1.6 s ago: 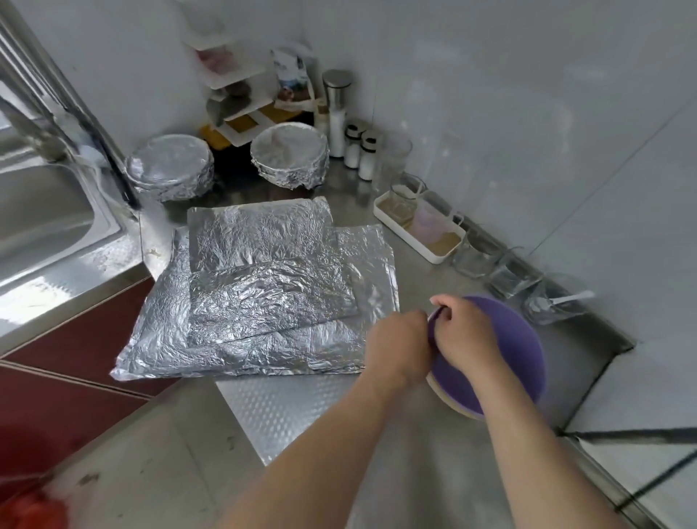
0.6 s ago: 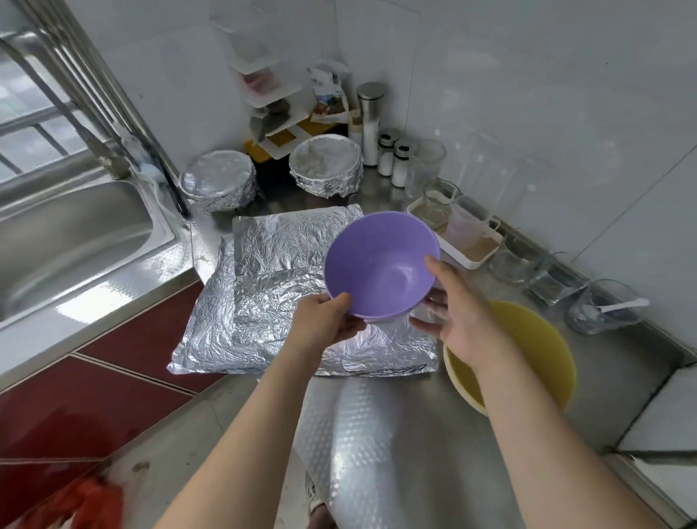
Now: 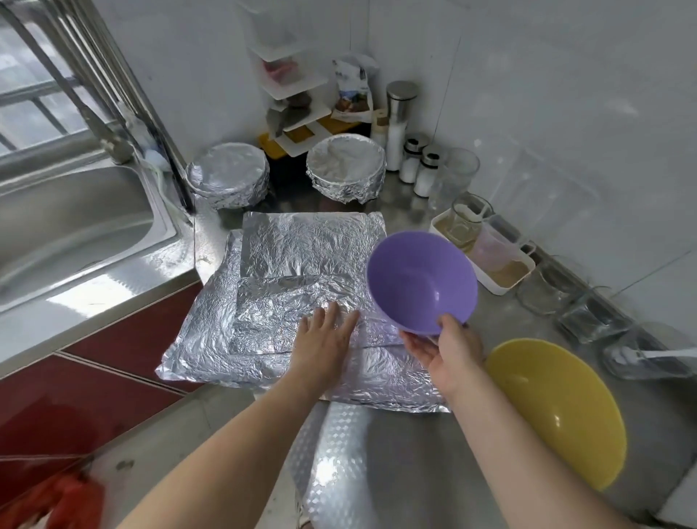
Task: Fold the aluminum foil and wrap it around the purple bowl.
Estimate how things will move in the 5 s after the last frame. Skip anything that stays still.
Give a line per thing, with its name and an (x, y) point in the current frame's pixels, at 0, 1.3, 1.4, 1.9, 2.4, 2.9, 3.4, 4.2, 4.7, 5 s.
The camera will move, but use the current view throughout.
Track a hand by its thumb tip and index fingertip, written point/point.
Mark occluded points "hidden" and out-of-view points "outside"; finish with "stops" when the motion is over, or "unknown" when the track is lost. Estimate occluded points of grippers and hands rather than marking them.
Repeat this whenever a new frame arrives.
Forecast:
smaller aluminum foil sheet: (311, 284) (366, 255) (364, 277) (351, 301) (344, 287) (324, 317) (329, 318) (327, 309) stops
left hand: (333, 350)/(354, 300) (294, 276)/(299, 278) (303, 290)/(301, 294) (304, 295)/(285, 308) (293, 295)/(283, 301) (243, 316)/(205, 276) (347, 354)/(351, 342) (329, 355)/(330, 345) (330, 354)/(325, 357) (318, 344)/(322, 348)
right hand: (433, 321)/(430, 312) (420, 277)/(405, 283) (398, 304)/(406, 299) (392, 296)/(418, 299) (388, 291)/(418, 284) (389, 308)/(424, 286) (396, 292)/(428, 269) (349, 360)/(345, 354) (351, 350)/(349, 350) (358, 344)/(349, 349)

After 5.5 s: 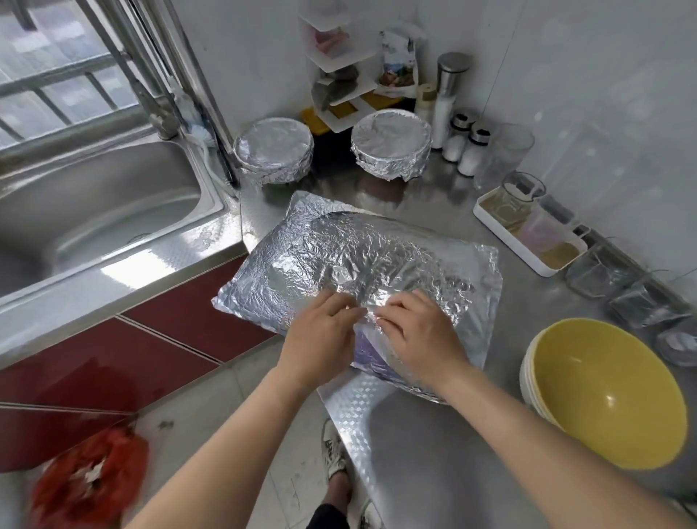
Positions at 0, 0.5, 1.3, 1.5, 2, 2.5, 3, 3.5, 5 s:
smaller aluminum foil sheet: (375, 279) (374, 277) (379, 270) (378, 270) (384, 268) (379, 264) (379, 265) (380, 259) (405, 255)
large aluminum foil sheet: (359, 300) (358, 295) (369, 290) (369, 291) (377, 286) (376, 284) (378, 283) (385, 278) (385, 278)
left hand: (346, 323)/(362, 314) (377, 324)/(371, 325) (384, 320)/(380, 319) (386, 324)/(381, 322) (356, 309)/(365, 307) (379, 309)/(375, 309) (360, 315)/(367, 309) (381, 304)/(380, 293) (358, 292)/(379, 288)
right hand: (382, 317)/(377, 313) (388, 330)/(386, 325) (387, 324)/(388, 320) (392, 323)/(391, 321) (379, 308)/(382, 309) (379, 310)/(381, 311) (396, 305)/(390, 312) (397, 303)/(387, 287) (403, 289)/(397, 295)

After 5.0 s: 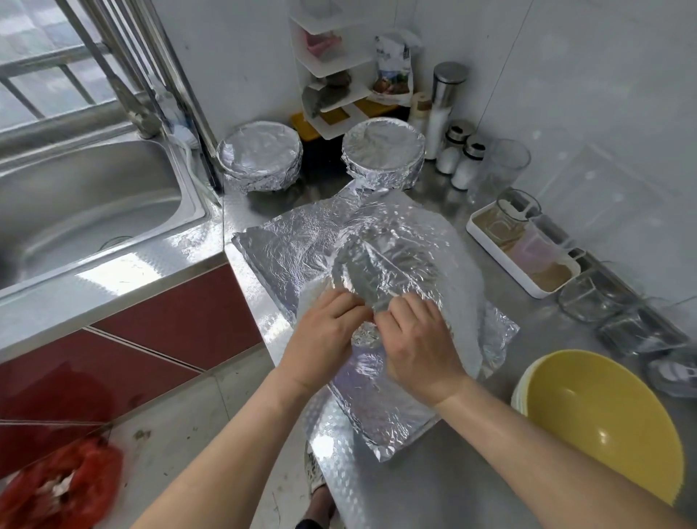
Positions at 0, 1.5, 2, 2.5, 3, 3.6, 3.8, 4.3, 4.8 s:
purple plastic bowl: (387, 278) (386, 303) (384, 306) (384, 304) (384, 304) (386, 301) (380, 303) stops
smaller aluminum foil sheet: (394, 279) (397, 307) (393, 311) (393, 309) (393, 309) (399, 308) (391, 310) (381, 310) (376, 310)
left hand: (344, 316)/(366, 313) (346, 338)/(355, 335) (336, 344)/(353, 332) (346, 348)/(358, 345) (358, 350)/(364, 342) (339, 325)/(351, 323) (323, 332)/(337, 326) (360, 350)/(362, 348) (342, 341)/(353, 334)
right hand: (392, 316)/(385, 321) (372, 345)/(368, 348) (361, 346)/(357, 341) (375, 354)/(372, 354) (382, 358)/(382, 350) (371, 333)/(367, 335) (345, 343)/(345, 339) (374, 354)/(371, 352) (380, 354)/(381, 348)

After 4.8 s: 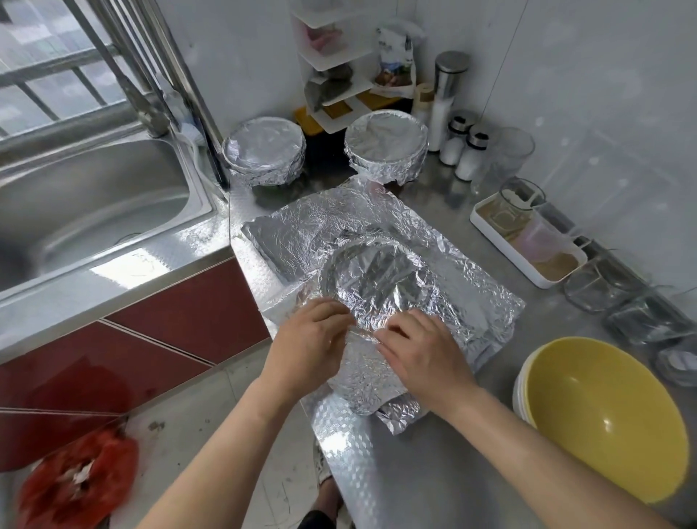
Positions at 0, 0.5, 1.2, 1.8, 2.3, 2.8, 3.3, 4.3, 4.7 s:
purple plastic bowl: (377, 290) (382, 287) (381, 283) (384, 286) (386, 286) (387, 284) (387, 284) (382, 277) (370, 288)
smaller aluminum foil sheet: (377, 299) (382, 289) (381, 285) (381, 288) (383, 288) (383, 288) (384, 288) (377, 281) (365, 293)
left hand: (343, 330)/(354, 322) (349, 329)/(362, 326) (355, 331)/(364, 326) (356, 333)/(375, 324) (356, 335)/(372, 329) (367, 330)/(380, 325) (387, 341)/(392, 332) (372, 326)/(379, 323) (380, 334)/(384, 332)
right hand: (380, 341)/(381, 336) (381, 328)/(377, 332) (375, 335)/(373, 333) (378, 339)/(379, 334) (389, 333)/(382, 335) (400, 344)/(401, 330) (406, 327)/(402, 334) (399, 314)/(394, 318) (412, 319)/(402, 320)

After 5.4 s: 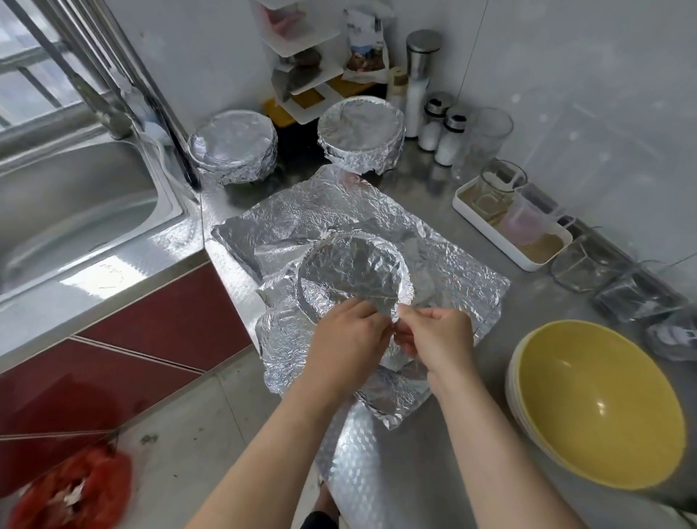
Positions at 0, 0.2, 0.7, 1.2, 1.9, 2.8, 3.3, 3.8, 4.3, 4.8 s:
purple plastic bowl: (355, 286) (356, 286) (357, 282) (354, 283) (355, 284) (355, 286) (343, 287) (342, 290) (339, 291) (336, 291)
smaller aluminum foil sheet: (351, 292) (352, 291) (353, 291) (354, 289) (355, 289) (355, 292) (341, 293) (341, 294) (337, 295) (334, 295)
left hand: (390, 330)/(383, 333) (402, 323)/(392, 328) (328, 269)/(320, 248) (344, 266)/(337, 237) (346, 265)/(339, 239) (343, 260)/(339, 240) (316, 244)/(316, 227) (355, 233)/(362, 232) (356, 239)/(362, 237) (361, 239)/(364, 242)
right hand: (397, 305)/(397, 322) (396, 302)/(400, 321) (407, 288)/(426, 282) (398, 268)/(405, 245) (379, 237)/(374, 220) (418, 255)/(412, 254) (401, 287)/(394, 288) (381, 237)/(380, 253) (376, 245)/(373, 250) (376, 247)/(371, 249)

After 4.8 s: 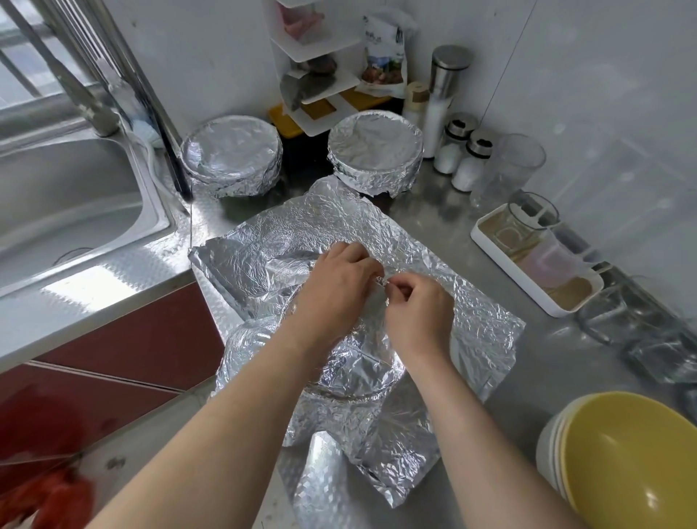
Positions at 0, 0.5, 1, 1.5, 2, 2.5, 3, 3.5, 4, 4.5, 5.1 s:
smaller aluminum foil sheet: (341, 338) (338, 322) (343, 323) (344, 327) (345, 327) (347, 329) (347, 328) (349, 328) (347, 328) (348, 329) (352, 333)
left hand: (376, 276)/(377, 277) (324, 292)/(319, 268) (327, 294)/(321, 270) (321, 296)/(326, 276) (318, 295)/(316, 276) (312, 300)/(311, 273) (352, 303)/(347, 281) (350, 310)/(342, 282) (353, 311)/(345, 281) (343, 303)/(342, 276) (321, 278)/(324, 247)
right hand: (391, 285)/(385, 286) (406, 298)/(403, 290) (408, 282)/(408, 271) (397, 267)/(393, 259) (379, 265)/(374, 262) (427, 289)/(418, 272) (395, 283)/(389, 289) (396, 294)/(387, 274) (388, 269)/(378, 271) (403, 274)/(389, 260) (418, 287)/(404, 309)

